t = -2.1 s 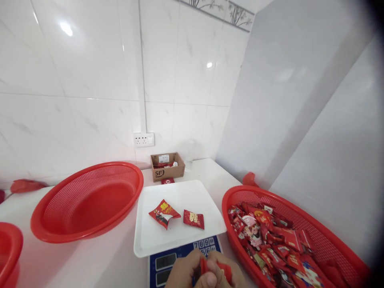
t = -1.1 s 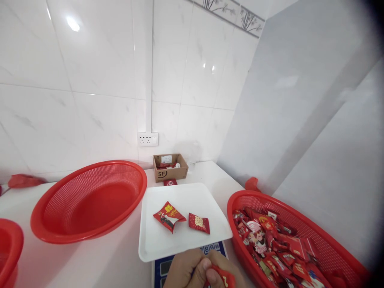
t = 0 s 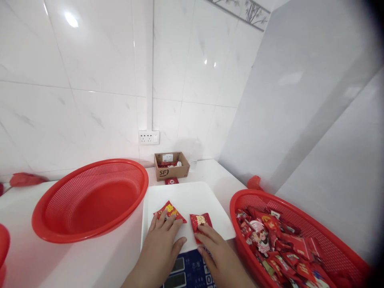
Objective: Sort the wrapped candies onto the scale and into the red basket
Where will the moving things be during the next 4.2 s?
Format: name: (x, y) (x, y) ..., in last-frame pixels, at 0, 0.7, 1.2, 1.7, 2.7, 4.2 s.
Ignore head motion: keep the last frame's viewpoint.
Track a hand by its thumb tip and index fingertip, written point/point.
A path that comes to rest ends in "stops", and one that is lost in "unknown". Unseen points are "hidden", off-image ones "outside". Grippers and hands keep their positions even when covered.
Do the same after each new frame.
small dark red candy packet with cream label: (201, 221) (196, 211) (198, 207) (192, 211) stops
small orange-red candy with gold lettering: (198, 238) (189, 228) (190, 221) (180, 222) stops
left hand: (181, 236)/(185, 223) (164, 231)/(176, 229) (184, 242)/(193, 223) (184, 245)/(188, 226) (196, 237)/(201, 219) (201, 239)/(211, 242)
right hand: (200, 246)/(191, 235) (191, 237)/(185, 225) (195, 219)/(193, 207) (191, 223)/(190, 212) (283, 237)/(283, 234) (202, 239)/(201, 255)

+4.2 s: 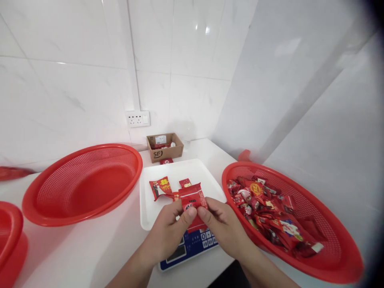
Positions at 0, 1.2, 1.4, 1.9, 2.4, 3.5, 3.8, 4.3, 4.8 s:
red jujube packet with black character: (193, 206) (202, 196) (186, 208) (188, 196) (191, 188) (185, 201) stops
small gold and red candy: hidden hidden hidden hidden hidden hidden hidden (260, 194) (201, 197)
left hand: (195, 206)/(205, 208) (168, 187)/(168, 185) (164, 186)/(166, 184) (169, 187)/(170, 185) (175, 199)/(175, 190) (180, 200)/(177, 191) (182, 202)/(179, 192) (180, 201)/(179, 192) (180, 205)/(180, 194)
right hand: (196, 206)/(196, 219) (200, 203)/(197, 197) (195, 214)/(185, 206) (192, 202)/(186, 193) (198, 191)/(197, 179) (261, 232)/(247, 214) (264, 221)/(256, 221) (267, 199)/(262, 202) (212, 190)/(205, 185)

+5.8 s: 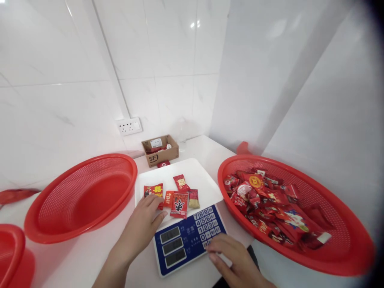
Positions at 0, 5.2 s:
left hand: (164, 209)/(166, 201) (171, 202)/(175, 191)
right hand: (211, 254)/(206, 255) (253, 221)/(240, 213)

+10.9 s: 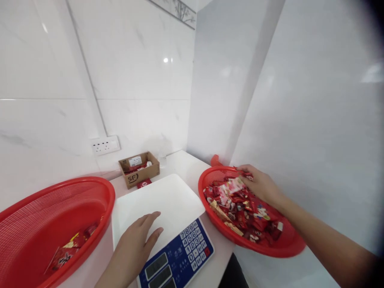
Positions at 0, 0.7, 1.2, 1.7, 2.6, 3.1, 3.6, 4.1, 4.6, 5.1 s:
red jujube packet with black character: hidden hidden hidden hidden hidden hidden (236, 182) (169, 221) (164, 227) (164, 235)
dark red candy packet: hidden hidden hidden hidden hidden hidden hidden (189, 224) (176, 254) (178, 263)
left hand: (156, 226)/(159, 214) (161, 227)/(162, 216) (160, 228)/(162, 216) (161, 229)/(161, 216) (160, 230)/(161, 216) (159, 228)/(161, 215) (160, 228)/(163, 215) (166, 230)/(167, 216) (159, 226)/(161, 245) (158, 232)/(163, 253)
right hand: (241, 176)/(236, 171) (228, 226)/(213, 210) (232, 213)/(215, 199) (232, 197)/(223, 191) (221, 211)/(215, 207) (233, 189)/(229, 185) (236, 183)/(233, 181) (173, 220)/(174, 214) (163, 235)/(170, 245) (162, 234)/(174, 253)

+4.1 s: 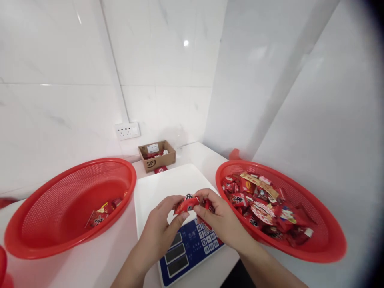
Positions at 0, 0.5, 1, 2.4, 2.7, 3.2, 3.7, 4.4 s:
red jujube packet with black character: (188, 204) (185, 209) (185, 216) (185, 222) (187, 214) (187, 217) (180, 211) (183, 211)
dark red candy packet: (208, 210) (197, 234) (199, 242) (207, 239) (208, 236) (209, 231) (209, 241) (207, 243)
left hand: (185, 211)/(186, 200) (180, 206)/(181, 224) (181, 211)/(183, 231) (182, 212)/(192, 209) (188, 217)/(196, 209) (190, 218)/(189, 228) (176, 202)/(176, 214) (178, 207)/(189, 211)
right hand: (193, 204)/(193, 199) (185, 214)/(190, 225) (185, 213)/(194, 232) (192, 209)/(196, 222) (187, 211)/(195, 223) (193, 205)/(199, 217) (192, 210)/(198, 223) (195, 226)/(189, 227)

